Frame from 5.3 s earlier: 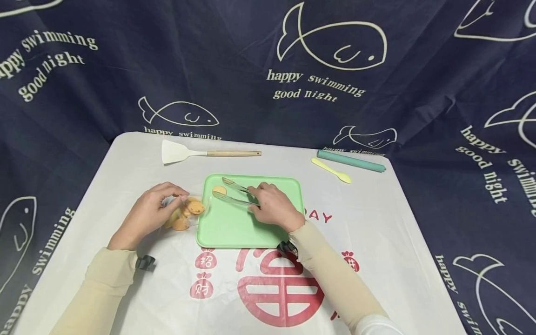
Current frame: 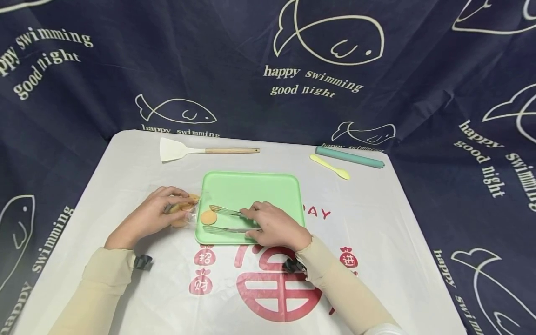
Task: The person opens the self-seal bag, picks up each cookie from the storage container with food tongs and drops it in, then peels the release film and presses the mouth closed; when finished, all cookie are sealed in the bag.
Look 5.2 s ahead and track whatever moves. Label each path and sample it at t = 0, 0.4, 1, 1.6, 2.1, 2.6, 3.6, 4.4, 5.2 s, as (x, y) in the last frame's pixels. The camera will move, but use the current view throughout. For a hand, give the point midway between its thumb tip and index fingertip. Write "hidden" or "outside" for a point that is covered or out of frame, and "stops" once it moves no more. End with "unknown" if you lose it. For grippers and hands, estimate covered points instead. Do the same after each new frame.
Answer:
metal food tongs: (239, 221) (239, 221) (238, 219) (239, 215) (227, 203) (218, 202) (218, 201) (219, 193) (325, 202)
small round cookie: (209, 218) (209, 218) (209, 218) (210, 212) (195, 199) (189, 199) (188, 198) (179, 202) hidden
left hand: (195, 208) (195, 208) (191, 201) (190, 199) (186, 199) (185, 198) (186, 195) (172, 186) (183, 189)
right hand: (248, 223) (248, 224) (247, 221) (249, 217) (234, 206) (227, 207) (228, 203) (227, 196) (331, 198)

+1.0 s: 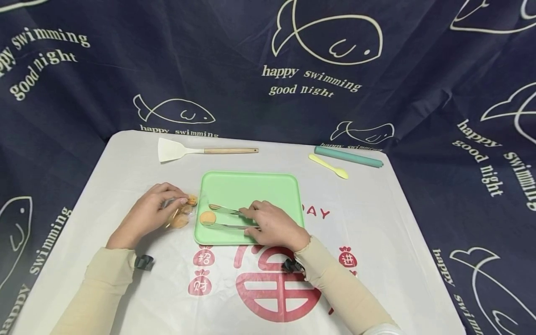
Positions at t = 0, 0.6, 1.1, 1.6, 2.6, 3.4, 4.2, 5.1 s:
clear self-seal bag with cookies: (179, 212) (178, 212) (176, 213) (176, 214) (174, 212) (168, 212) (177, 209) (175, 211)
metal food tongs: (237, 220) (238, 215) (226, 204) (217, 203) (217, 202) (217, 194) (324, 202) (323, 217)
small round cookie: (208, 218) (209, 212) (194, 200) (188, 200) (187, 198) (178, 202) hidden hidden
left hand: (190, 202) (188, 200) (185, 200) (183, 199) (185, 196) (170, 186) (182, 189) (182, 191)
right hand: (246, 221) (248, 217) (233, 206) (226, 207) (227, 204) (226, 196) (330, 198) (330, 208)

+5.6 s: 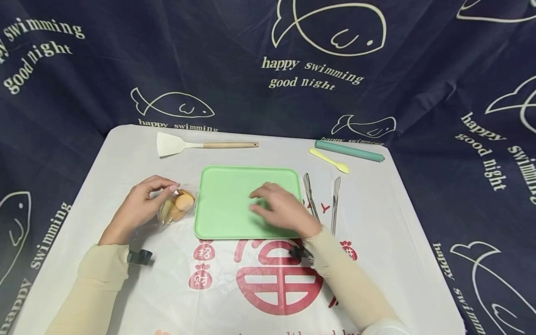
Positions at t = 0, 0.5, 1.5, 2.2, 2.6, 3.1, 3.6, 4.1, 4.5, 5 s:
clear self-seal bag with cookies: (175, 207) (175, 207) (178, 209) (181, 202) (187, 204) (188, 209) stops
left hand: (181, 187) (181, 188) (192, 190) (189, 173) (196, 177) (201, 181) (203, 181) (205, 183) stops
right hand: (255, 203) (196, 208) (195, 217) (198, 220) (205, 213) (214, 215) (207, 187) (208, 181) (209, 181) (213, 181)

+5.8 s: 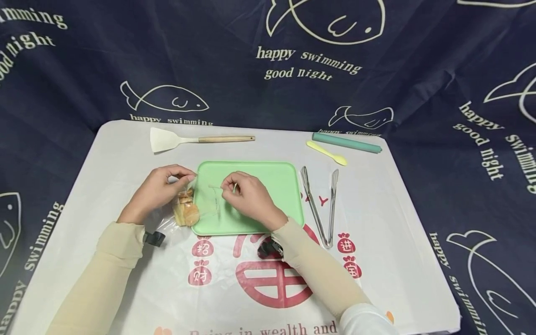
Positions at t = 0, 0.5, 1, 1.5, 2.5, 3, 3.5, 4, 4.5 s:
clear self-seal bag with cookies: (185, 205) (186, 204) (186, 205) (187, 204) (196, 200) (196, 196) (194, 195) (189, 195) (186, 193)
thin clear release film strip: (214, 190) (227, 207) (235, 215) (247, 235) (245, 206) (250, 225) stops
left hand: (197, 176) (198, 175) (197, 175) (197, 176) (203, 219) (203, 218) (205, 215) (204, 217) (196, 209)
right hand: (231, 191) (253, 217) (268, 233) (276, 260) (241, 183) (204, 173) (203, 175) (200, 179) (199, 177)

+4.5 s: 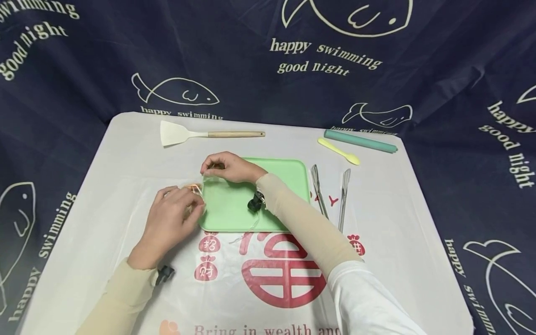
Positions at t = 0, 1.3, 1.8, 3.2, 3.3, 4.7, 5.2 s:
clear self-seal bag with cookies: (195, 189) (262, 149) (257, 150) (257, 152) (258, 152) (255, 160) (254, 163)
left hand: (204, 206) (231, 150) (225, 134) (224, 134) (224, 134) (226, 137) (223, 141)
right hand: (208, 173) (292, 124) (301, 132) (297, 133) (298, 133) (296, 142) (294, 147)

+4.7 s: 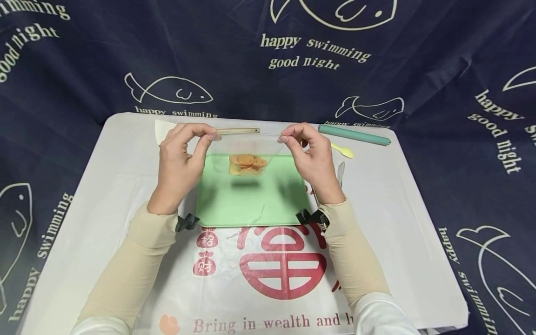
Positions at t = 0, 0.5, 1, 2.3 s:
clear self-seal bag with cookies: (248, 154) (246, 158) (240, 166) (173, 196)
left hand: (218, 132) (216, 136) (206, 146) (150, 166)
right hand: (287, 136) (286, 140) (279, 148) (204, 166)

